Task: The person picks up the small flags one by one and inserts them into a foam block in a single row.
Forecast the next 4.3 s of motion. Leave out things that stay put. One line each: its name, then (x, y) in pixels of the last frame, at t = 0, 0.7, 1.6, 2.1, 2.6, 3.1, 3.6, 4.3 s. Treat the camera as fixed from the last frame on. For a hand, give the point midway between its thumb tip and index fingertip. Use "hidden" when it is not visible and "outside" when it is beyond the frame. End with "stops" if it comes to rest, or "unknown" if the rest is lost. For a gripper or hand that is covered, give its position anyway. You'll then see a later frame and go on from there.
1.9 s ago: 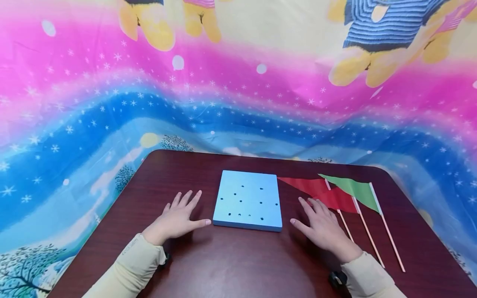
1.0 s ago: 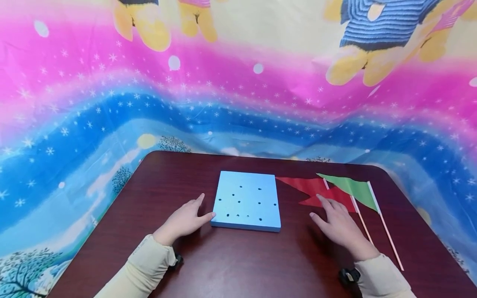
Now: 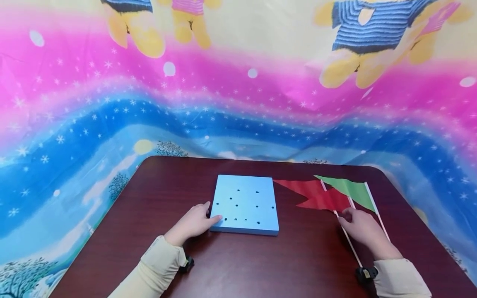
red pennant flag on a stick: (315, 190) (314, 190) (314, 190) (316, 185) (318, 180) (320, 169) (318, 157) (305, 150)
right hand: (344, 218) (348, 225) (349, 227) unknown

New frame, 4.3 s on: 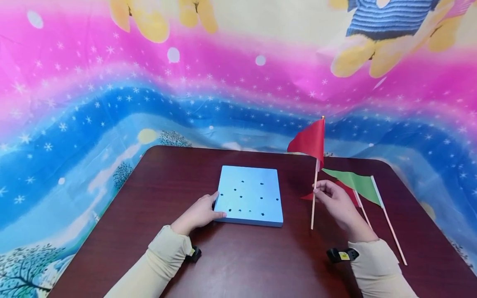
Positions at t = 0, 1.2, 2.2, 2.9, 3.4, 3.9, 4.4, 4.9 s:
red pennant flag on a stick: (314, 143) (293, 137) (271, 136) (250, 133) (247, 131) (242, 132) (234, 139) (226, 145)
right hand: (316, 190) (286, 181) (260, 173) (243, 169) (238, 166) (232, 165) (227, 170) (225, 175)

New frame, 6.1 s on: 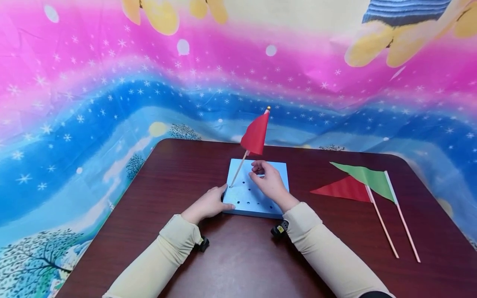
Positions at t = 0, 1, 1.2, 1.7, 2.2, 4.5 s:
right hand: (253, 170) (293, 175) (300, 176) (327, 179) (355, 194) (391, 218)

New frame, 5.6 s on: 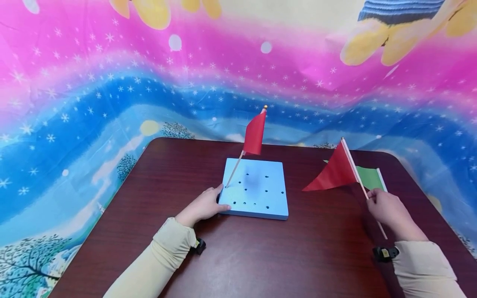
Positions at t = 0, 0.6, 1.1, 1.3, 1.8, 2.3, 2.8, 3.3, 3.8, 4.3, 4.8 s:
red pennant flag on a stick: (343, 168) (347, 149) (340, 138) (335, 132) (322, 125) (304, 124) (291, 124) (276, 124) (272, 127) (270, 126) (268, 132)
right hand: (374, 200) (364, 185) (350, 177) (338, 172) (316, 165) (295, 163) (282, 163) (267, 164) (260, 165) (258, 166) (255, 172)

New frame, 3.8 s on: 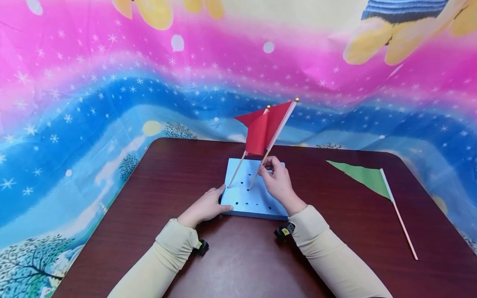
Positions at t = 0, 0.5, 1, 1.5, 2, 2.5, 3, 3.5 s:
right hand: (262, 166) (260, 166) (258, 173) (259, 174) (275, 176) (297, 176) (316, 179) (330, 183)

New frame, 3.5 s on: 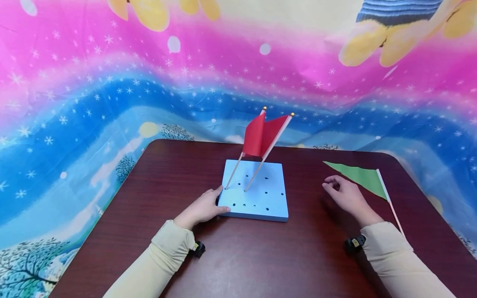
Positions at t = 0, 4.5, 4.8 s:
green pennant flag on a stick: (371, 181) (369, 160) (364, 152)
right hand: (327, 183) (385, 198) (376, 193)

